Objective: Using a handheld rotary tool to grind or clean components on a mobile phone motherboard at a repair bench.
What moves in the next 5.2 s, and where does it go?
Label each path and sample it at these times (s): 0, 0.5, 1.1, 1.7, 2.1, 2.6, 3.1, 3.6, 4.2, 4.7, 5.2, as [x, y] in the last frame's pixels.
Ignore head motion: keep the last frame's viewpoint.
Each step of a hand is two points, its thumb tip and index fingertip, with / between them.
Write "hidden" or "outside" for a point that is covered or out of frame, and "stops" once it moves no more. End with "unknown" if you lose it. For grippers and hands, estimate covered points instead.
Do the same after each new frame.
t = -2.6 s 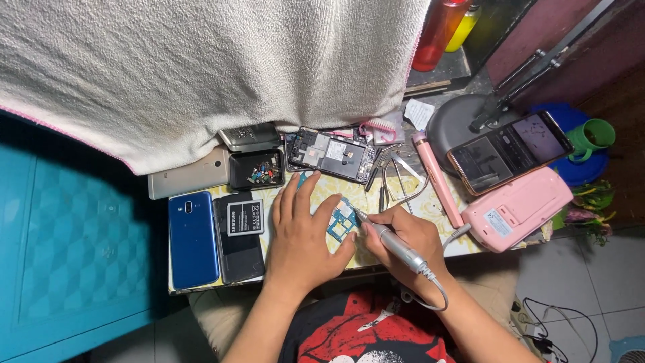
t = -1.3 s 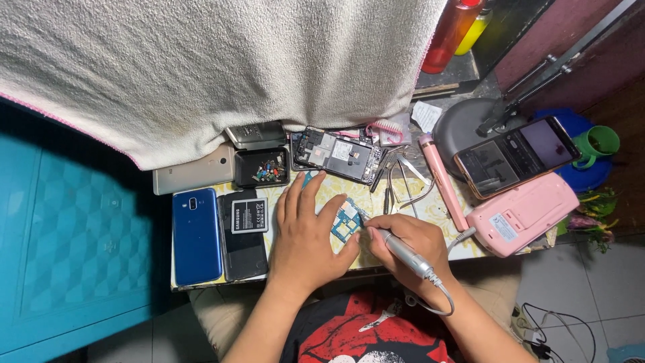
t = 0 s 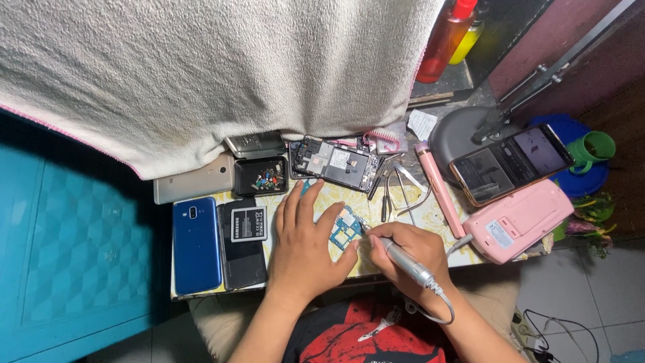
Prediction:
blue phone motherboard: [344, 227] [344, 230] [336, 236] [330, 237] stops
left hand: [354, 241]/[342, 205] [352, 246]/[343, 207] [340, 257]/[342, 208] [346, 251]/[337, 212] [343, 251]/[335, 218] [345, 251]/[336, 219] stops
right hand: [371, 241]/[370, 237] [371, 243]/[372, 239] [374, 243]/[374, 228] [365, 251]/[367, 240] stops

